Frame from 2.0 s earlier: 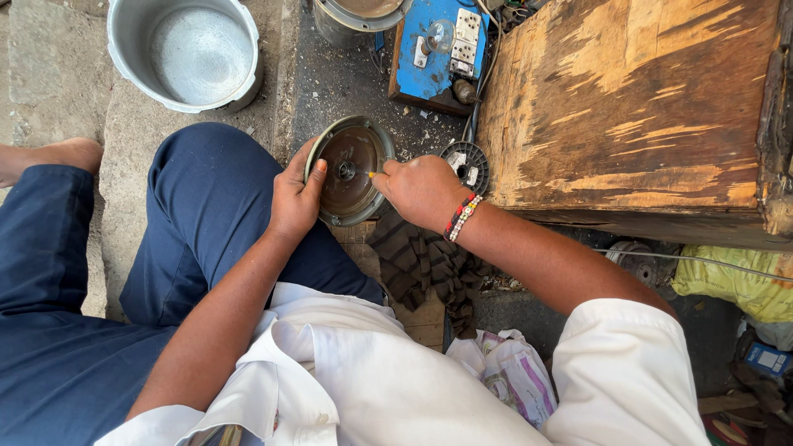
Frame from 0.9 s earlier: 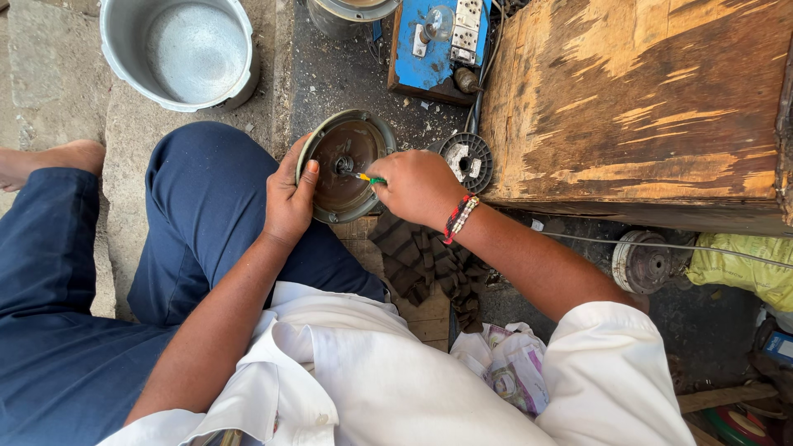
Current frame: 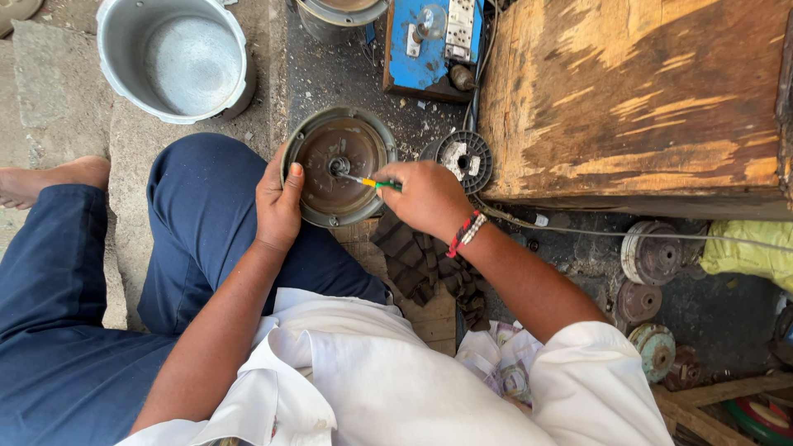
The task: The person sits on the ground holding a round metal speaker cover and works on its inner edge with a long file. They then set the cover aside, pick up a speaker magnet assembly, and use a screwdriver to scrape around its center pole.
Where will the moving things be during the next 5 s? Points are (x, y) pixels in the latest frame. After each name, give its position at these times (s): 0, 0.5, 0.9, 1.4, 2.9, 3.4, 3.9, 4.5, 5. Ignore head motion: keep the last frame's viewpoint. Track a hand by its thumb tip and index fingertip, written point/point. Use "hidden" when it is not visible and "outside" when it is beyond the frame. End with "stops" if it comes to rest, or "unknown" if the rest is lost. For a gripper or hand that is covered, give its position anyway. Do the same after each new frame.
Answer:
round metal cover with brown center and hub: (339, 166) (340, 166) (341, 170) (347, 176) (322, 151) stops
green and yellow screwdriver: (369, 182) (368, 180) (373, 186) (374, 183) (396, 195) (460, 237) (595, 242) (589, 228) (602, 225)
left hand: (298, 164)/(293, 137) (297, 164)/(292, 138) (303, 169)/(298, 143) (318, 177)/(314, 149) (280, 152)/(274, 124) (277, 155)/(270, 129) (277, 156)/(274, 128) (279, 160)/(278, 133) (278, 159)/(277, 133)
right hand: (379, 192)/(376, 180) (378, 190)/(377, 180) (383, 195)/(381, 184) (384, 189)/(380, 181) (416, 204)/(405, 191) (467, 256)/(471, 229) (561, 249)/(596, 246) (565, 236)/(594, 235) (596, 246)/(592, 217)

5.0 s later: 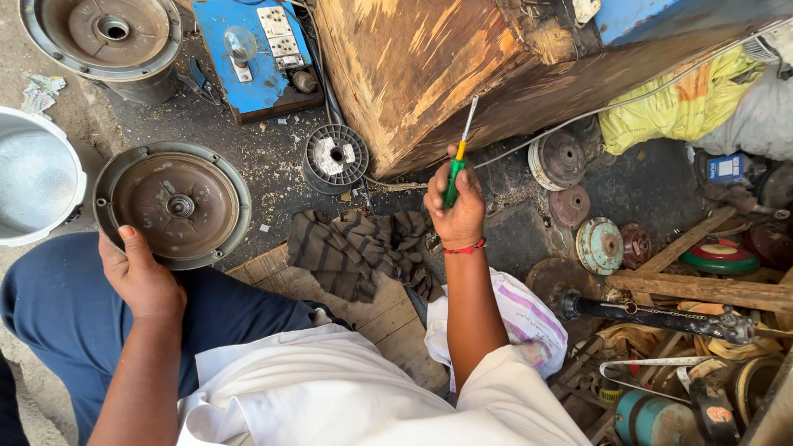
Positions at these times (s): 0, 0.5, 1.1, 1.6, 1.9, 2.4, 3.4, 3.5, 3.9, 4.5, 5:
round metal cover with brown center and hub: (175, 204) (177, 203) (178, 204) (194, 205) (212, 202) (215, 204) (222, 217) (221, 217) (223, 221) (216, 213) (214, 210)
green and yellow screwdriver: (461, 151) (459, 160) (458, 143) (394, 201) (313, 216) (259, 194) (254, 202) (257, 202) (267, 213) (262, 225) (244, 214)
left hand: (126, 227)/(119, 205) (129, 226)/(119, 202) (129, 226)/(122, 204) (144, 223)/(134, 200) (164, 217)/(157, 194) (170, 218)/(167, 198) (176, 226)/(175, 205) (175, 227)/(174, 206) (172, 228)/(175, 208) (161, 223)/(171, 208) (156, 222)/(164, 206)
right hand: (465, 172)/(452, 149) (465, 179)/(450, 162) (445, 157)/(463, 142) (385, 202)/(398, 187) (322, 232)/(321, 213) (280, 201)/(273, 187) (271, 201)/(266, 192) (273, 202)/(269, 194) (278, 207)/(279, 207) (276, 227)/(274, 224) (258, 223)/(262, 210)

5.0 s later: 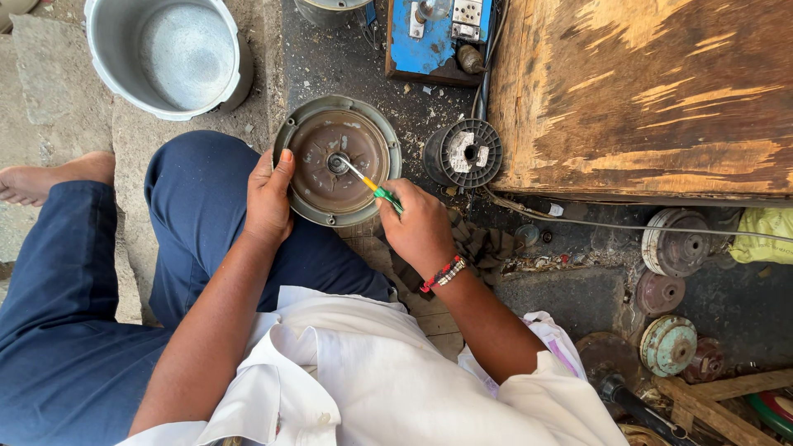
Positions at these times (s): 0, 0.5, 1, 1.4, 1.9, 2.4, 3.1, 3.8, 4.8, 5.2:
round metal cover with brown center and hub: (338, 161) (341, 173) (344, 178) (346, 174) (346, 172) (344, 170) (341, 167) stops
left hand: (287, 153)/(297, 138) (292, 159)/(303, 144) (296, 162)/(304, 143) (298, 162)/(304, 141) (303, 167)/(304, 143) (304, 167)/(302, 142) (300, 165)/(298, 140) (294, 163)/(294, 138) stops
right hand: (380, 200)/(387, 188) (376, 209)/(378, 197) (388, 210)/(389, 199) (384, 203)/(385, 190) (381, 209)/(384, 196) (371, 213)/(376, 201) (375, 207)/(376, 191) (369, 210)/(371, 191) (371, 207)/(373, 190) (375, 211)/(377, 197)

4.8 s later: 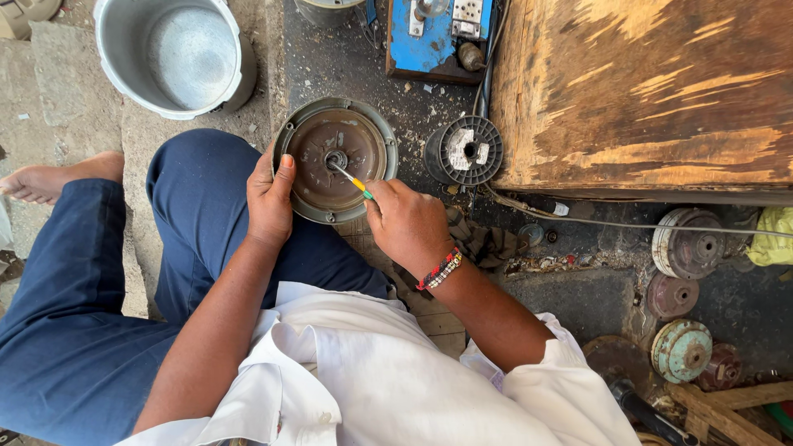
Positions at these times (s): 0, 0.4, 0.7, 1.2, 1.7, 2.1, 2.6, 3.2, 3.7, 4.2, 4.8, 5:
round metal cover with brown center and hub: (336, 160) (337, 163) (338, 162) (339, 167) (338, 170) (347, 183) (347, 171) (338, 163) stops
green and yellow screwdriver: (359, 185) (360, 189) (360, 181) (362, 177) (366, 176) (373, 184) (373, 173) (366, 174) (366, 176) (360, 191) (346, 199) (344, 198)
left hand: (287, 159)/(287, 134) (290, 161)/(291, 137) (291, 160)/(291, 135) (292, 161)/(295, 136) (290, 163)/(299, 141) (302, 170)/(308, 147) (316, 169)/(313, 144) (315, 161)/(306, 136) (305, 159)/(302, 137) (310, 161)/(299, 136) (315, 169)/(297, 135) (313, 171)/(293, 131)
right hand: (366, 203)/(368, 186) (370, 207)/(373, 193) (370, 200)/(370, 185) (376, 195)/(372, 183) (387, 190)/(390, 185) (392, 192)/(394, 189) (388, 184)/(395, 180) (375, 182)/(379, 174) (374, 187)/(374, 175) (362, 206)/(370, 191) (345, 208)/(343, 201) (343, 207)/(341, 201)

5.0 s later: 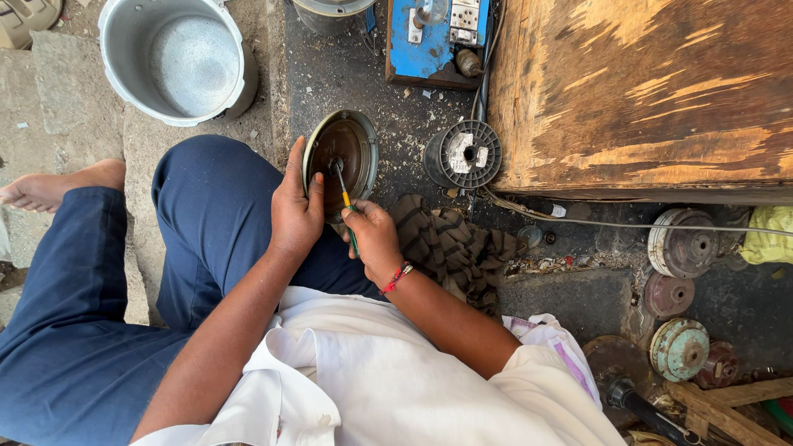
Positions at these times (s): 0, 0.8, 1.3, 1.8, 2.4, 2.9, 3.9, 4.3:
round metal cover with brown center and hub: (339, 166) (344, 167) (344, 169) (343, 172) (344, 177) (352, 183) (343, 181) (343, 180)
green and yellow screwdriver: (347, 202) (357, 199) (365, 196) (369, 188) (371, 190) (386, 188) (623, 230) (659, 194)
left hand: (317, 175)/(297, 136) (311, 181)/(303, 145) (310, 181)/(304, 145) (309, 181)/(305, 149) (307, 184)/(310, 154) stops
right hand: (345, 210)/(343, 205) (355, 214)/(361, 202) (368, 212)/(370, 194) (381, 207)/(374, 187) (389, 206)/(377, 190) (406, 200)/(394, 189) (607, 249)/(603, 225) (656, 214)/(621, 188)

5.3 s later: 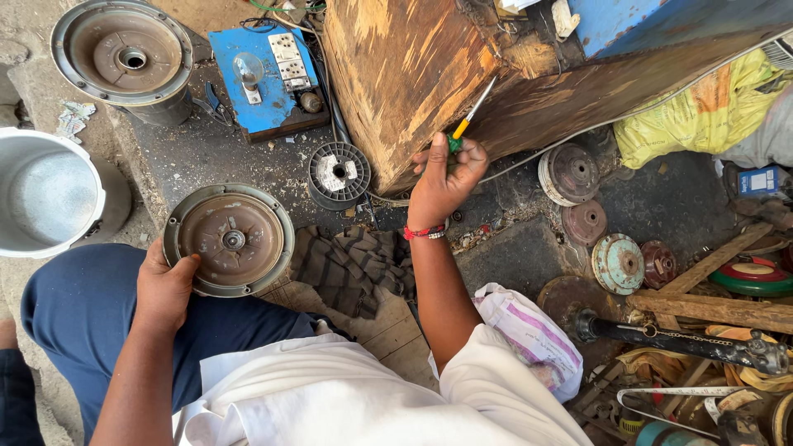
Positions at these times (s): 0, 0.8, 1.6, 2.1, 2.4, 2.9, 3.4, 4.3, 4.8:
round metal cover with brown center and hub: (230, 239) (235, 230) (229, 220) (228, 220) (231, 226) (238, 231) (238, 238) (233, 230) (233, 230)
green and yellow screwdriver: (461, 128) (330, 212) (231, 216) (226, 218) (230, 222) (231, 225) (231, 230) (250, 227) (249, 226)
right hand: (441, 140)/(457, 142) (335, 219)/(335, 213) (248, 223)/(242, 214) (241, 225)/(236, 210) (248, 229)/(237, 217) (256, 227)/(240, 221) (256, 231)/(237, 226) (265, 232)/(259, 217) (260, 228)/(260, 214)

